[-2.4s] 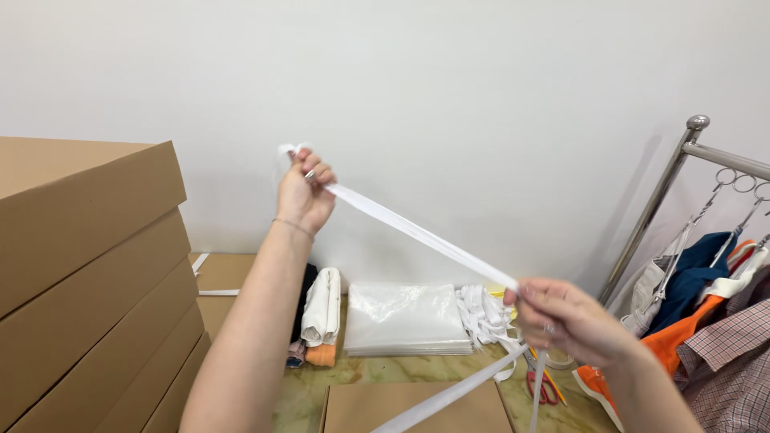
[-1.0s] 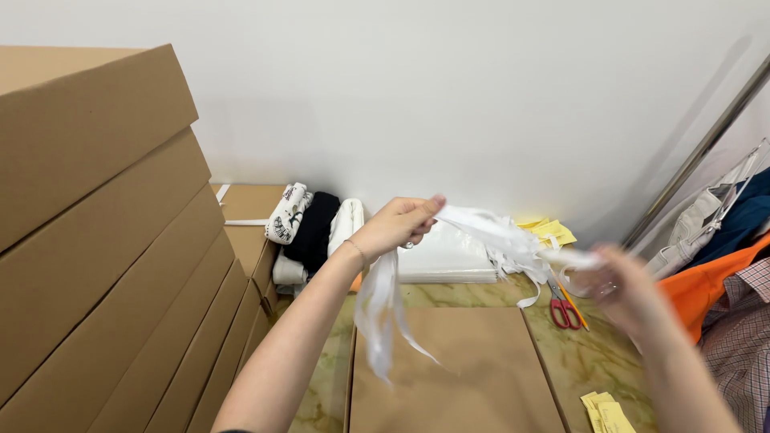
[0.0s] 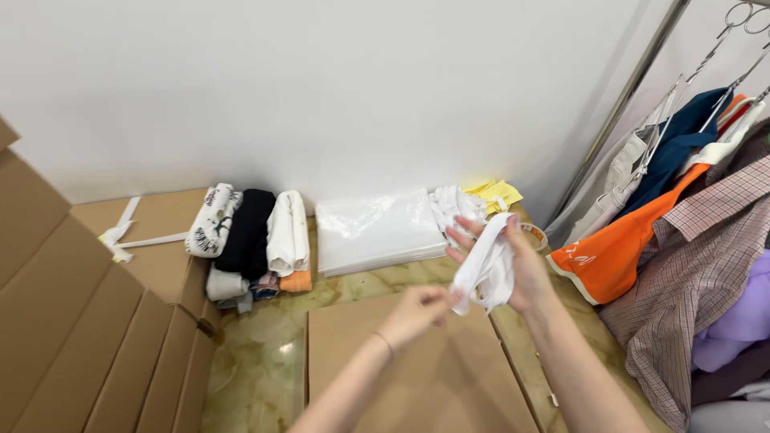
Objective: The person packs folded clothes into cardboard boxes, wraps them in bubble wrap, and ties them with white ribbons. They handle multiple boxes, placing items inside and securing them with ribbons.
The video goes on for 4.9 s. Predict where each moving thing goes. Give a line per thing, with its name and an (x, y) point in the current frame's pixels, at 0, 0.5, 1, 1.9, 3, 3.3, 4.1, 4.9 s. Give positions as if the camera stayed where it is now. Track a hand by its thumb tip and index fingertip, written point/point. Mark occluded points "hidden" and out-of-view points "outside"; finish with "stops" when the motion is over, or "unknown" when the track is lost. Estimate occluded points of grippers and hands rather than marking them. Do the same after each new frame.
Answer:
white ribbon: (486, 265) (486, 226) (470, 216) hidden hidden hidden hidden hidden
brown cardboard box: (415, 379) (415, 379) (415, 379) (413, 382) outside outside outside outside
left hand: (457, 300)/(457, 303) (457, 265)/(447, 258) (418, 315)/(423, 309) outside outside/(256, 423) outside/(302, 394) outside outside
right hand: (510, 212)/(467, 221) (476, 207)/(495, 191) (447, 209)/(449, 194) (545, 411)/(537, 407) (544, 412)/(541, 405) outside (472, 371)/(499, 336) (475, 416)/(473, 415)

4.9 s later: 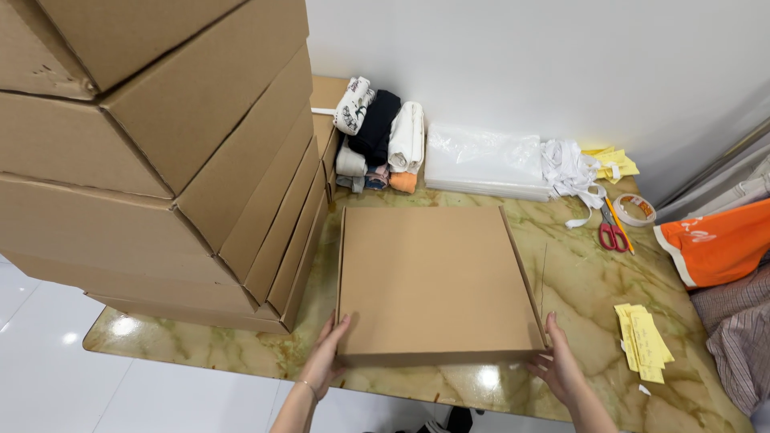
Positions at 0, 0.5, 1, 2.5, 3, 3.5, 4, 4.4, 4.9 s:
brown cardboard box: (436, 283) (436, 290) (442, 291) (442, 248) (436, 276) (424, 298) (432, 302) (470, 267) (455, 209)
clear plastic zip bag: hidden hidden (453, 353) (628, 269) (684, 338) (609, 305) (593, 270) stops
folded light blue cloth: hidden hidden (436, 349) (582, 333) (639, 362) (567, 304) (563, 283) stops
left hand: (349, 317)/(335, 310) (352, 329)/(324, 333) (323, 293)/(327, 284) (364, 153)/(353, 134) (322, 243)/(339, 228) (306, 307)/(327, 308) (333, 336)/(334, 332) (303, 274)/(323, 250) (343, 189)/(323, 169)
right hand: (553, 315)/(542, 323) (530, 326)/(522, 343) (559, 372)/(564, 362) (724, 287)/(708, 288) (720, 320)/(706, 312) (595, 327)/(597, 317) (534, 372)/(545, 350) (663, 306)/(614, 279) (585, 188)/(579, 194)

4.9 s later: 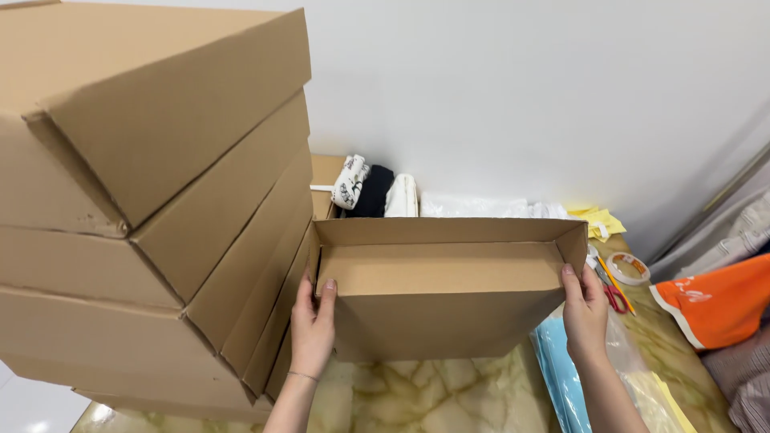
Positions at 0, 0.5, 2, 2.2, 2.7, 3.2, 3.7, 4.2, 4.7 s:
brown cardboard box: (445, 289) (433, 283) (662, 32) outside outside outside outside outside outside
left hand: (330, 282)/(311, 260) (309, 242)/(324, 238) outside unknown
right hand: (568, 269)/(563, 275) (579, 229)/(537, 229) outside (673, 10)/outside outside outside outside (31, 22)/outside (564, 363)/(554, 353)

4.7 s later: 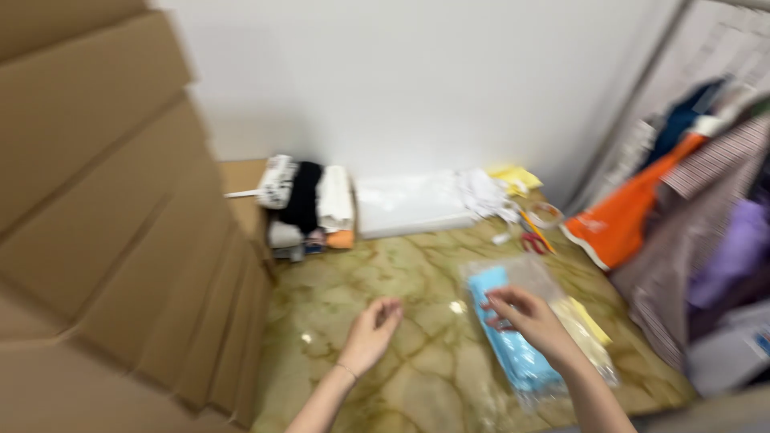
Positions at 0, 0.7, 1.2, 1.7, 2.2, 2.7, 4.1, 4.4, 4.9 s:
clear plastic zip bag: (538, 327) (551, 307) (532, 274) (446, 300) (399, 334) (394, 327) (391, 353) (391, 366) (409, 353)
folded light blue cloth: (511, 331) (528, 315) (525, 283) (426, 300) (326, 327) (325, 310) stops
left hand: (398, 314)/(399, 305) (500, 330)/(493, 340) (499, 311)/(500, 323) (414, 317)/(416, 325) (338, 345)/(294, 320) (448, 242)/(452, 248) (493, 310)/(474, 313) (480, 340)/(473, 347) (479, 329)/(476, 332)
right hand: (494, 302)/(487, 297) (600, 368)/(607, 379) (563, 326)/(558, 337) (465, 312)/(456, 322) (482, 338)/(491, 343) (480, 337)/(485, 336) (509, 388)/(515, 401) (503, 386)/(507, 385) (420, 326)/(412, 329)

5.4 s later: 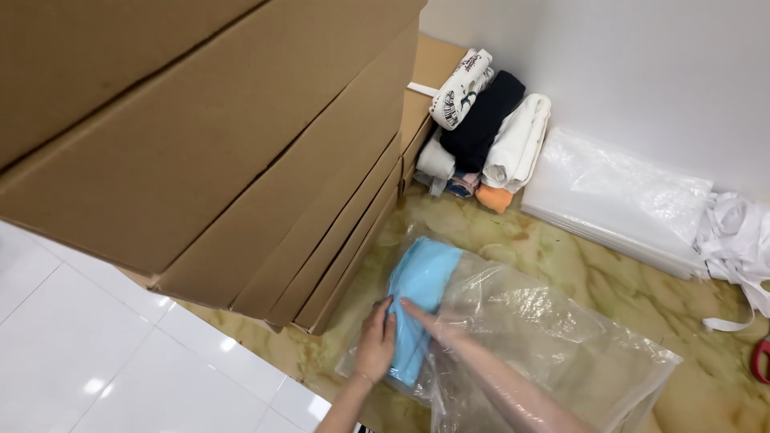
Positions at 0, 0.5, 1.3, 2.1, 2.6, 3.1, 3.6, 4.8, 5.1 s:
clear plastic zip bag: (511, 349) (515, 362) (484, 336) (484, 336) (484, 336) (484, 336) (489, 325) (482, 361) (479, 370)
folded light blue cloth: (416, 307) (503, 349) (701, 395) (558, 204) (486, 119) (491, 104) stops
left hand: (393, 312)/(390, 295) (421, 335)/(399, 298) (487, 182)/(473, 149) (504, 125)/(480, 117) (446, 103)/(457, 90) (486, 131)/(491, 119) (507, 352)/(509, 345) (475, 325)/(476, 296) (484, 288)/(489, 261)
right hand: (404, 298)/(426, 295) (513, 345)/(521, 331) (738, 419)/(758, 403) (585, 197)/(592, 201) (501, 102)/(515, 113) (539, 132)/(550, 136) (539, 365)/(552, 354) (555, 386)/(571, 360) (540, 317)/(554, 296)

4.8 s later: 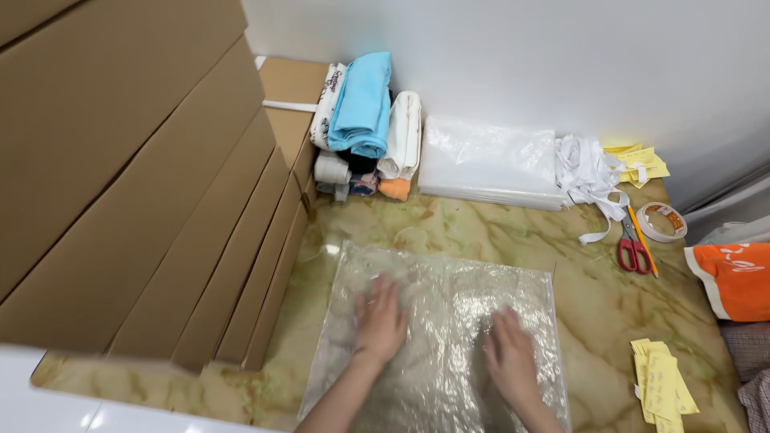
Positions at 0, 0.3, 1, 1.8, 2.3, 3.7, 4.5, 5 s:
clear plastic zip bag: (439, 349) (440, 358) (401, 352) (385, 324) (388, 353) (462, 350) (478, 363) (482, 374)
left hand: (404, 313)/(398, 286) (405, 276)/(402, 250) (534, 381)/(543, 377) outside (534, 324)/(539, 328) (423, 343)/(417, 341) (498, 308)/(494, 298) (497, 261)/(476, 261)
right hand: (486, 341)/(493, 313) (459, 285)/(465, 262) outside outside outside (492, 373)/(478, 373) (543, 341)/(543, 349) (545, 346)/(546, 355)

